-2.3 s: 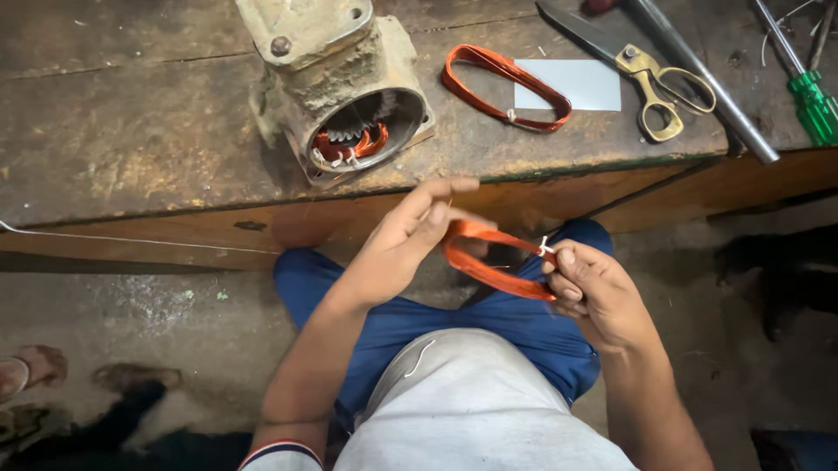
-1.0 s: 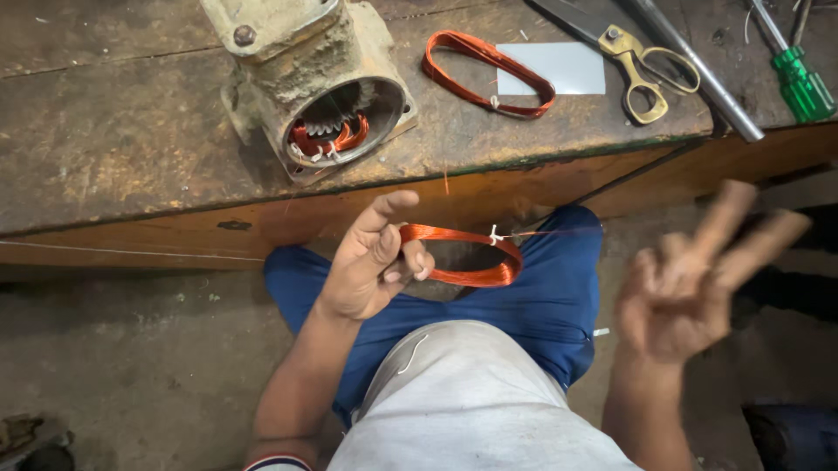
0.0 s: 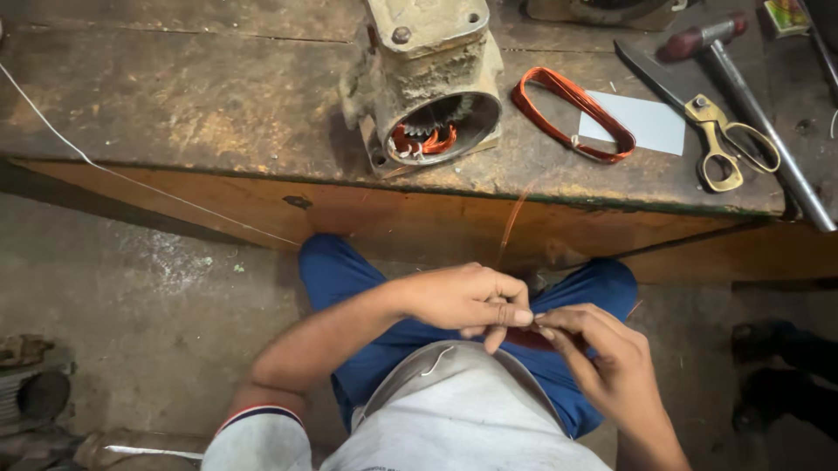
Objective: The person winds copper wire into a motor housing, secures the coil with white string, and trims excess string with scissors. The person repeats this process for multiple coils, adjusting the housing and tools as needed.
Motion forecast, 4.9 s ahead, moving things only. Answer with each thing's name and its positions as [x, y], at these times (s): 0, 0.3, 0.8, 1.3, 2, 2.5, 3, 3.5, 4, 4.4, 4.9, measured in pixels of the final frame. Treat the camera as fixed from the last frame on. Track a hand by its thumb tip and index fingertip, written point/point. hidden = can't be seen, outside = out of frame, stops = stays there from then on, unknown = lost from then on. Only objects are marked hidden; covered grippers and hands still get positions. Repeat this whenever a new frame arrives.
cast metal motor housing: [426, 81] [426, 81] [426, 81] [426, 81] [426, 81] [426, 81] [426, 81] [431, 82] [444, 61] [369, 141] [390, 86]
copper wire coil: [524, 335] [529, 329] [529, 320] [491, 313] [490, 275] [507, 262] [526, 257] [564, 264] [581, 270] [569, 269] [504, 146]
left hand: [530, 316]/[516, 327] [525, 306]/[512, 320] [504, 305]/[511, 295] [490, 319]/[507, 321] [459, 265]/[490, 239] [466, 255]/[486, 239] [521, 262]/[541, 224] [462, 59]/outside [456, 38]/outside [374, 248]/[336, 215] [387, 182]/[333, 117]
right hand: [547, 331]/[545, 315] [548, 328]/[558, 319] [580, 323]/[587, 323] [492, 380]/[501, 277] [474, 315]/[498, 251] [477, 292]/[514, 267] [504, 278]/[510, 256] [542, 283]/[554, 284] [556, 289]/[568, 295] [544, 286]/[562, 284] [485, 171]/[518, 180]

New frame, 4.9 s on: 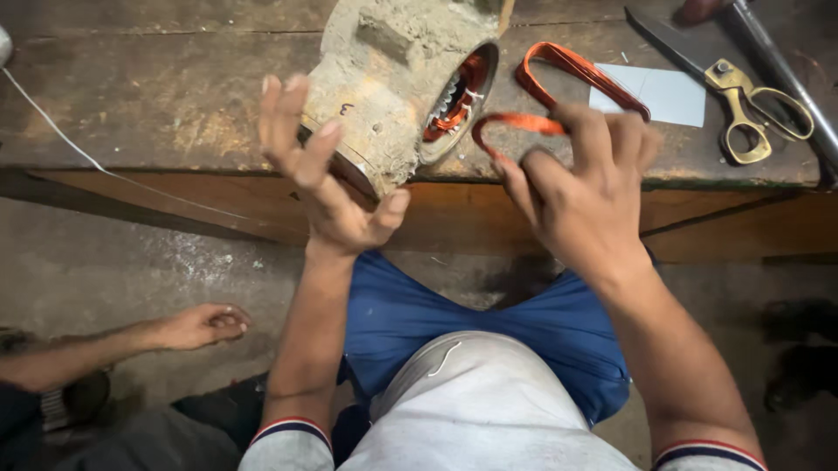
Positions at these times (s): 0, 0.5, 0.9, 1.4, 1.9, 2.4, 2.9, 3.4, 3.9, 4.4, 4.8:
cast metal motor housing: [395, 85] [392, 84] [404, 87] [411, 100] [402, 99] [406, 96] [401, 93] stops
copper wire coil: [521, 139] [469, 95] [480, 82] [482, 87] [484, 82] [483, 89] [472, 93] [470, 99] [464, 89] stops
left hand: [399, 189]/[338, 126] [327, 50]/[321, 18] [380, 39]/[405, 19] [385, 30]/[414, 16] [377, 21]/[410, 9] [370, 17]/[406, 16] [380, 58]/[395, 43] [384, 83]/[398, 29] [362, 20]/[392, 21] [382, 69]/[397, 28] [387, 74]/[400, 34]
right hand: [502, 166]/[539, 173] [460, 125]/[489, 125] [457, 125]/[482, 124] [462, 138]/[472, 117] [463, 128]/[478, 115] [461, 133]/[469, 115] [451, 129]/[469, 120] [466, 139]/[452, 119] [458, 138]/[456, 111] [470, 136]/[460, 113] [472, 133]/[461, 112]

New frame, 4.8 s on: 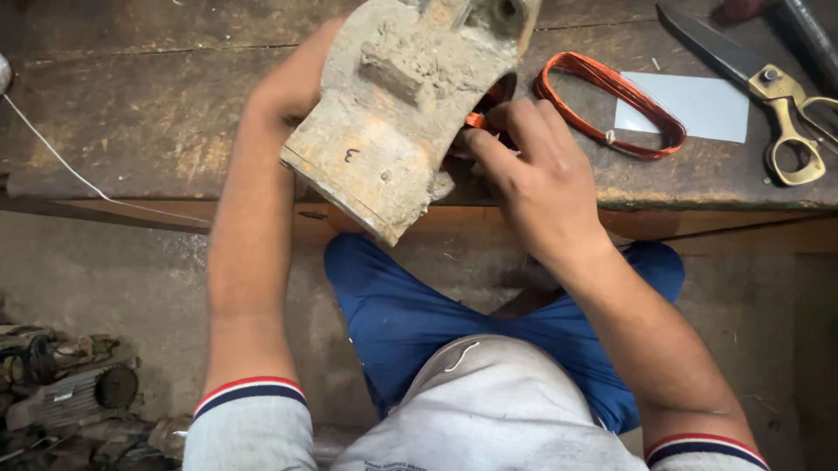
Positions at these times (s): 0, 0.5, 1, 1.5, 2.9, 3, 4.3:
cast metal motor housing: [399, 102] [390, 104] [390, 101] [409, 94] [396, 124] stops
copper wire coil: [475, 123] [463, 117] [463, 118] [495, 118] [488, 126] stops
brass-handled scissors: [774, 84] [774, 84] [774, 84] [774, 84] [640, 319] [634, 310] [694, 294]
white insulation sheet: [682, 106] [682, 106] [682, 106] [682, 106] [787, 180] [814, 159] outside
left hand: [388, 82]/[400, 35] [374, 32]/[398, 13] [368, 119]/[390, 22] [389, 87]/[405, 22] [793, 98]/[832, 24] [775, 89]/[804, 31] [797, 187]/[771, 180]
right hand: [486, 155]/[472, 134] [488, 155]/[471, 133] [486, 157]/[470, 132] [522, 163]/[472, 124] [596, 366]/[610, 369] [596, 360]/[607, 363] [640, 336]/[636, 335]

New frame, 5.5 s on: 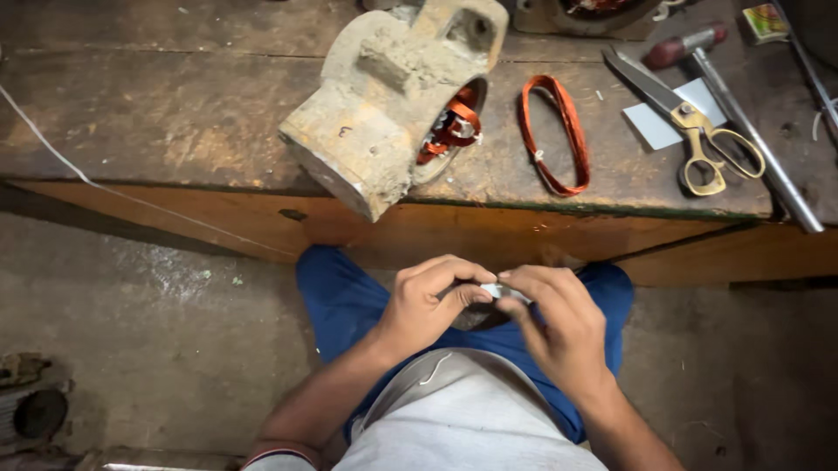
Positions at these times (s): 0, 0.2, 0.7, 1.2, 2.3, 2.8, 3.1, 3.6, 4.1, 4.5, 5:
cast metal motor housing: [390, 102] [390, 102] [390, 102] [390, 102] [390, 102] [373, 83] [422, 100] [415, 86] [423, 85] [418, 94] hidden
copper wire coil: [460, 123] [460, 123] [460, 123] [460, 123] [460, 123] [460, 123] [460, 123] [460, 123] [445, 138] [442, 148] [461, 130]
small white insulation strip: [498, 290] [484, 284] [471, 279] [447, 131] hidden hidden hidden hidden hidden hidden hidden
left hand: [486, 290]/[486, 277] [474, 279]/[471, 272] [457, 265]/[453, 266] [460, 266]/[450, 233] [414, 216]/[305, 184] [394, 120]/[333, 37] [463, 83]/[435, 18] [364, 73]/[376, 28] [365, 28]/[387, 15] outside/[409, 15] unknown
right hand: [503, 298]/[515, 279] [486, 297]/[496, 281] [483, 285]/[488, 273] [460, 146]/[471, 134] [458, 151]/[443, 127] [552, 158]/[580, 164] [570, 160]/[591, 169] [502, 173]/[502, 150] [488, 155]/[471, 140] [491, 158]/[461, 143] [508, 124]/[493, 103]

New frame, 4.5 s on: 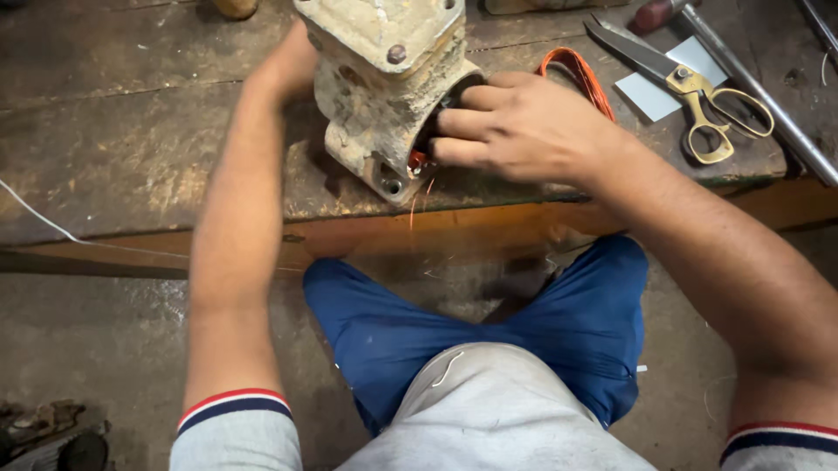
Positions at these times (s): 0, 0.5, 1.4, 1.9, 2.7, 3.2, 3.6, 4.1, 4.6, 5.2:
cast metal motor housing: [393, 94] hidden hidden [401, 92] [406, 84] stops
copper wire coil: [419, 154] [437, 132] [437, 130] [437, 131] [441, 137] [446, 138] stops
right hand: [473, 155]/[439, 144] [486, 118]/[466, 99] [456, 121]/[459, 97] [457, 127]/[460, 98] [459, 131]/[458, 98] [462, 132]/[466, 99] [466, 132]/[470, 99] stops

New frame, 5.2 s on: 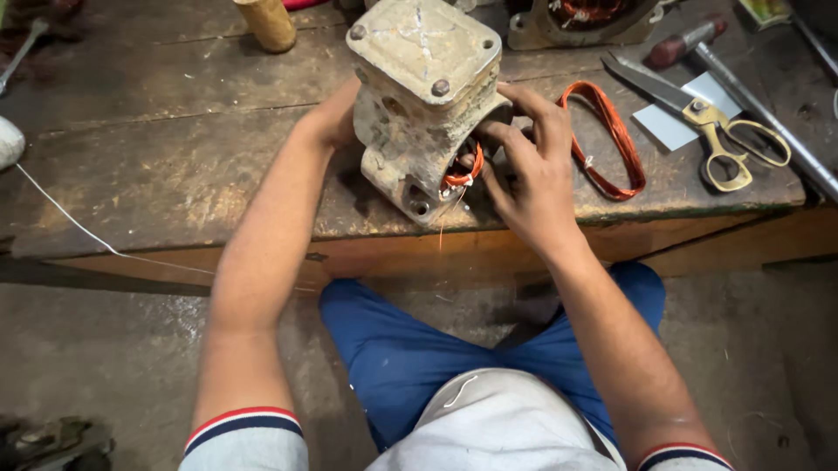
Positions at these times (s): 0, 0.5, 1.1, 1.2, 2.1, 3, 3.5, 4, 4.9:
left hand: [407, 69]/[433, 65] [402, 60]/[431, 60] [401, 49]/[422, 37] [397, 46]/[420, 36] [404, 44]/[435, 46] [387, 50]/[414, 56] [392, 62]/[417, 62] [385, 47]/[417, 55] [391, 51]/[420, 43]
right hand: [483, 162]/[486, 131] [480, 157]/[488, 131] [483, 151]/[492, 134] [485, 155]/[496, 137] [490, 141]/[501, 133] [487, 161]/[489, 127] [482, 161]/[476, 132] [493, 156]/[487, 123] [485, 162]/[486, 145]

